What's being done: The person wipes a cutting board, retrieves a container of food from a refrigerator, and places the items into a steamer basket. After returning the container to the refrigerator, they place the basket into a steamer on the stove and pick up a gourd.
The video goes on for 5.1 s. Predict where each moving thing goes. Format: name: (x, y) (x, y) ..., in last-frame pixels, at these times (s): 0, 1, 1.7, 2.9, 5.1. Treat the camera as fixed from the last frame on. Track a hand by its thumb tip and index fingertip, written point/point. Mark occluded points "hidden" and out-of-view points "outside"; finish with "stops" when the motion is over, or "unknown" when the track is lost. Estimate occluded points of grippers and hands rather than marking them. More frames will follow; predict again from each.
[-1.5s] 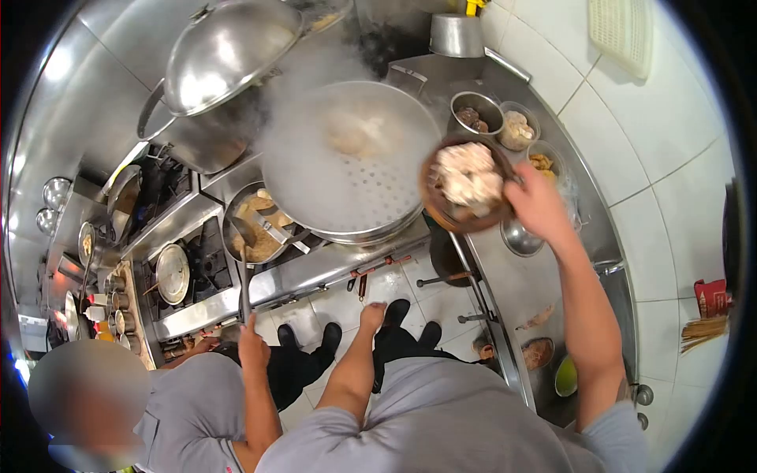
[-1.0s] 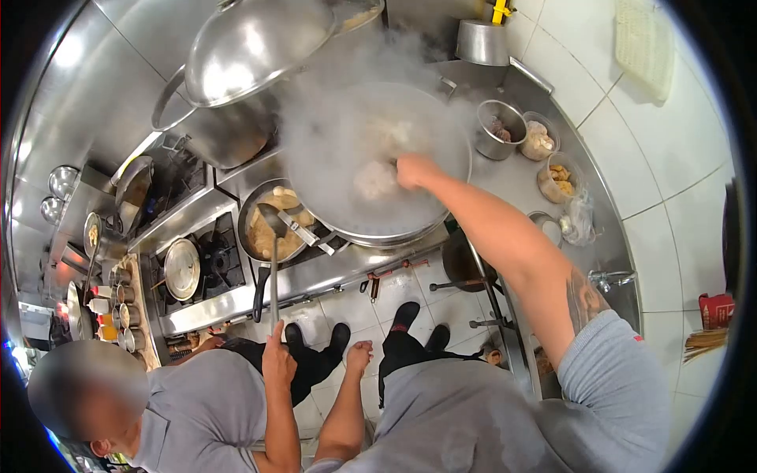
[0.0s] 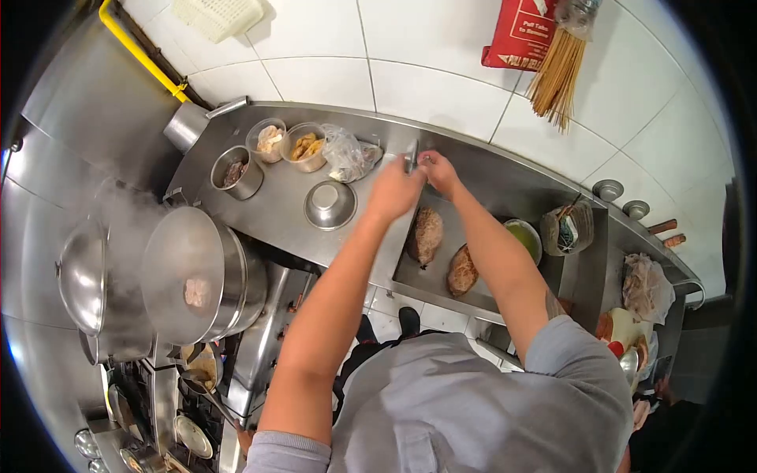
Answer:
left hand: (423, 170)/(402, 153) (471, 179)/(473, 178) (334, 267)/(328, 257) (57, 263)/(56, 262) unknown
right hand: (420, 161)/(420, 157) (469, 190)/(463, 185) (435, 210)/(441, 213) (437, 261)/(441, 255) unknown

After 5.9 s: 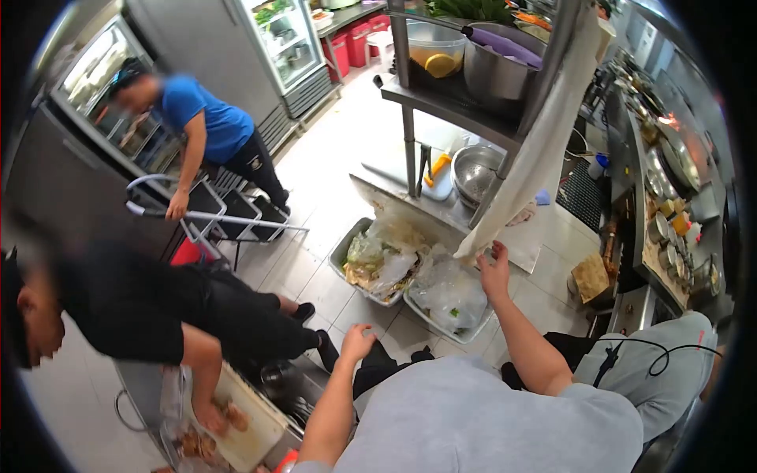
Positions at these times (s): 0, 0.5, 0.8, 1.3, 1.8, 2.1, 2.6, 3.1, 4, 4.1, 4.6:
chef's knife with orange handle: (435, 168) (435, 168) (435, 168) (435, 168) (435, 168) (435, 168) (451, 151) (440, 158) (406, 153) (399, 158) (386, 166)
blue wiping cloth: hidden (462, 81) (462, 81) (462, 81) (462, 81) (462, 81) (462, 81) (462, 81) (462, 81) (465, 81) (440, 96)
long white towel: (535, 148) (548, 185) (537, 197) (469, 196) (471, 201) hidden hidden hidden hidden hidden hidden
left hand: (374, 334)/(369, 327) (304, 264)/(301, 265) (292, 227)/(290, 226) (304, 190)/(306, 188) (278, 179)/(280, 181) (283, 162)/(284, 163) (329, 119)/(332, 120) (423, 78)/(427, 86) (458, 83)/(468, 78) (455, 82)/(463, 75) (426, 94)/(438, 92)
right hand: (480, 255)/(497, 243) (468, 262)/(474, 258) (453, 276)/(461, 269) (403, 245)/(420, 244) (358, 208)/(362, 214) (325, 136)/(331, 142) (420, 151)/(432, 151) (404, 156)/(413, 160) (363, 135)/(366, 142) (356, 138)/(358, 146) (341, 146)/(342, 151)

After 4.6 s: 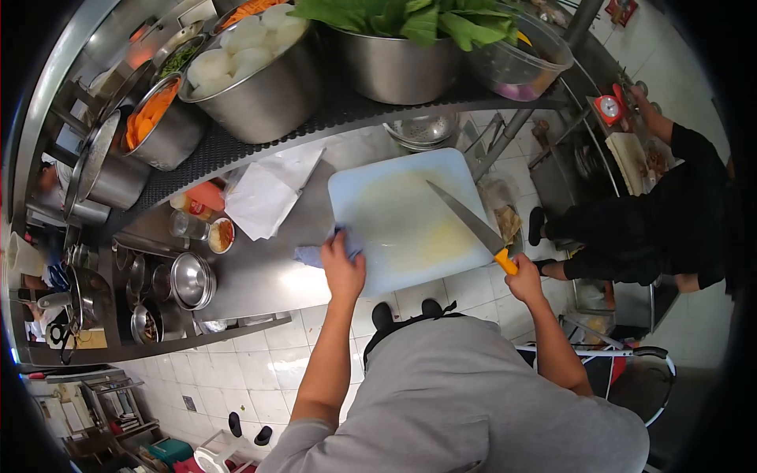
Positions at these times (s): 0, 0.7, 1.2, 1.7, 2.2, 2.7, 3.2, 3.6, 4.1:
chef's knife with orange handle: (475, 225) (509, 211) (524, 212) (544, 205) (533, 205) (510, 226) (374, 301) (428, 342) (412, 263)
blue wiping cloth: (328, 251) (439, 258) (442, 232) (408, 170) (430, 213) (460, 257) (411, 276) (304, 265) (315, 253)
left hand: (353, 256)/(343, 238) (450, 271)/(442, 250) (455, 241)/(450, 234) (428, 175)/(417, 165) (426, 229)/(426, 209) (463, 265)/(460, 256) (411, 285)/(398, 272) (312, 274)/(305, 273) (335, 390)/(326, 386)
right hand: (510, 275)/(515, 264) (537, 259)/(540, 248) (546, 263)/(549, 250) (560, 264)/(563, 251) (552, 260)/(554, 247) (533, 248)/(531, 235) (443, 287)/(438, 275) (484, 294)/(481, 281) (463, 238)/(469, 229)

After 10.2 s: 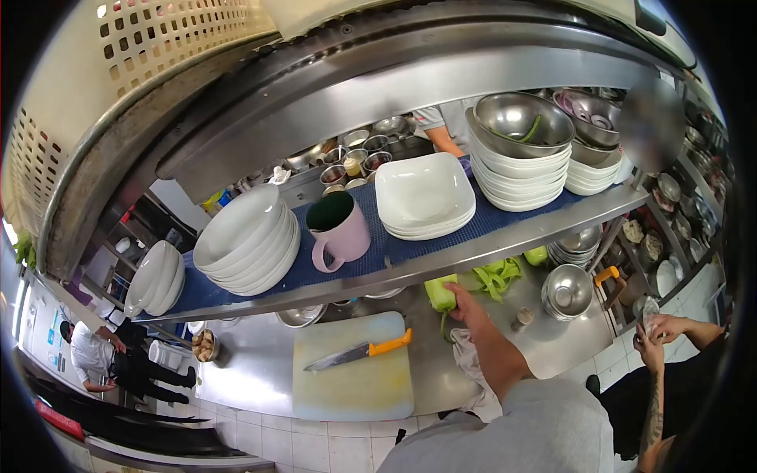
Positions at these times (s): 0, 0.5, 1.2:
long peeled green gourd: (441, 291) (450, 329) outside
left hand: (354, 461)/(353, 462) (366, 467)/(363, 468) (497, 444)/(507, 446)
right hand: (444, 284)/(439, 281) (473, 365)/(462, 343) outside

